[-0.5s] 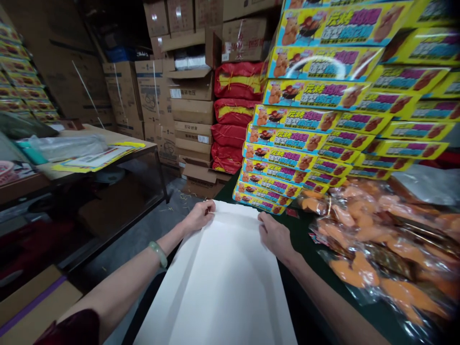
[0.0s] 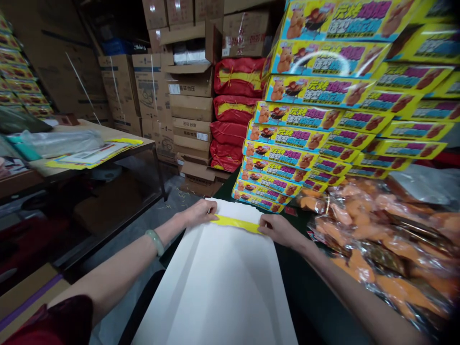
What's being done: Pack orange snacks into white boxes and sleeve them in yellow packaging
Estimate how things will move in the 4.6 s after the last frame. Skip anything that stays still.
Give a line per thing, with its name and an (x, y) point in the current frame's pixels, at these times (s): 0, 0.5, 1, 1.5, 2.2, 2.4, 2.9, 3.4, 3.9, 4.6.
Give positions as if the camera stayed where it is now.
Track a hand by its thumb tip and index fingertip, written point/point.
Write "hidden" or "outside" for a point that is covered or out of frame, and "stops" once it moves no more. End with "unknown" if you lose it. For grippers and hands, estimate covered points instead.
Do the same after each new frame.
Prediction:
white box blank with yellow flaps: (230, 280) (230, 279) (232, 283) (233, 265) (232, 306) (232, 302) (246, 303) (250, 304) (252, 285) (245, 270)
left hand: (216, 218)/(214, 218) (217, 216)/(218, 219) (226, 216)/(228, 218) (226, 209)/(223, 206) outside outside outside/(204, 334) outside outside (208, 309)/(196, 334)
right hand: (259, 228)/(261, 229) (255, 225)/(251, 223) (251, 223)/(246, 221) (247, 208)/(246, 196) outside outside outside outside outside (287, 336)/outside

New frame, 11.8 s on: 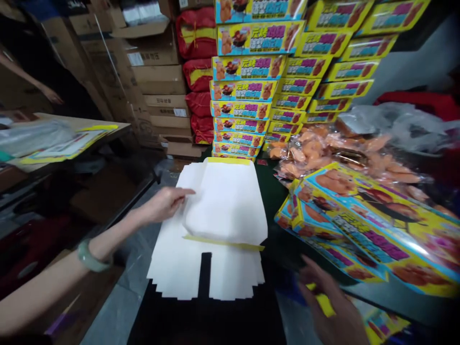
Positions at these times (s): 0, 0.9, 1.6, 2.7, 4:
white box blank with yellow flaps: (226, 201) (213, 201) (212, 197) (213, 193) (210, 198)
left hand: (188, 199)/(199, 195) (189, 236)/(192, 230) (190, 238)/(187, 245) (192, 237)/(188, 226) (208, 247)/(202, 246)
right hand: (295, 274)/(295, 249) (263, 264)/(252, 238) (252, 248)/(255, 251) (242, 237)/(240, 242) (236, 238)/(237, 242)

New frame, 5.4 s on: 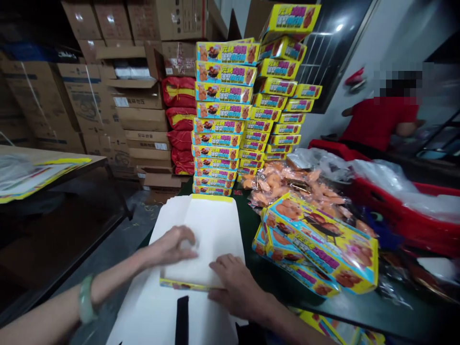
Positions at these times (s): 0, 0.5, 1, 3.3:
white box blank with yellow flaps: (207, 240) (212, 238) (205, 251) (205, 251)
larger stack of yellow snack boxes: (313, 241) (313, 241) (311, 241) (211, 194)
left hand: (196, 252)/(194, 244) (220, 201)/(220, 203) (278, 193)/(268, 206) (182, 195)/(196, 181)
right hand: (208, 297)/(209, 273) (200, 293)/(202, 281) (392, 274)/(386, 273) unknown

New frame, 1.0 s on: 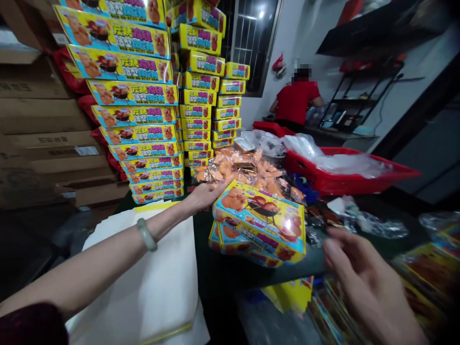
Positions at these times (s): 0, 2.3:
larger stack of yellow snack boxes: (259, 222) (131, 216)
left hand: (222, 187)/(215, 202) (78, 232)/(112, 201)

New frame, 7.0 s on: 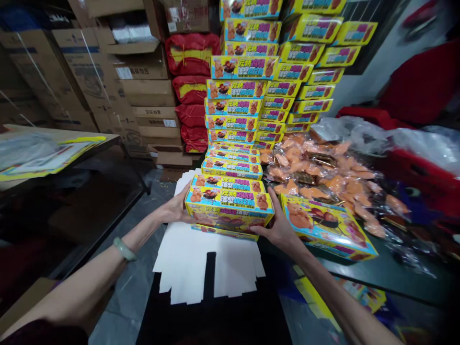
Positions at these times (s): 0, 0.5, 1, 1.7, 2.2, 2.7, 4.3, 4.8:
single yellow snack box: (327, 228) (327, 228) (327, 228) (329, 221) (347, 238) (277, 132) (224, 167) (213, 168)
left hand: (198, 222)/(196, 178) (181, 206)/(190, 173) (249, 198)/(245, 191) (249, 202)/(253, 189) (252, 203)/(258, 188) (248, 208)/(252, 191) (202, 138)/(205, 140) unknown
right hand: (251, 223)/(272, 185) (276, 217)/(274, 193) (249, 186)/(259, 160) (329, 228)/(310, 195) (360, 249)/(347, 223) (287, 135)/(269, 128) (244, 153)/(244, 146) (234, 171)/(231, 162)

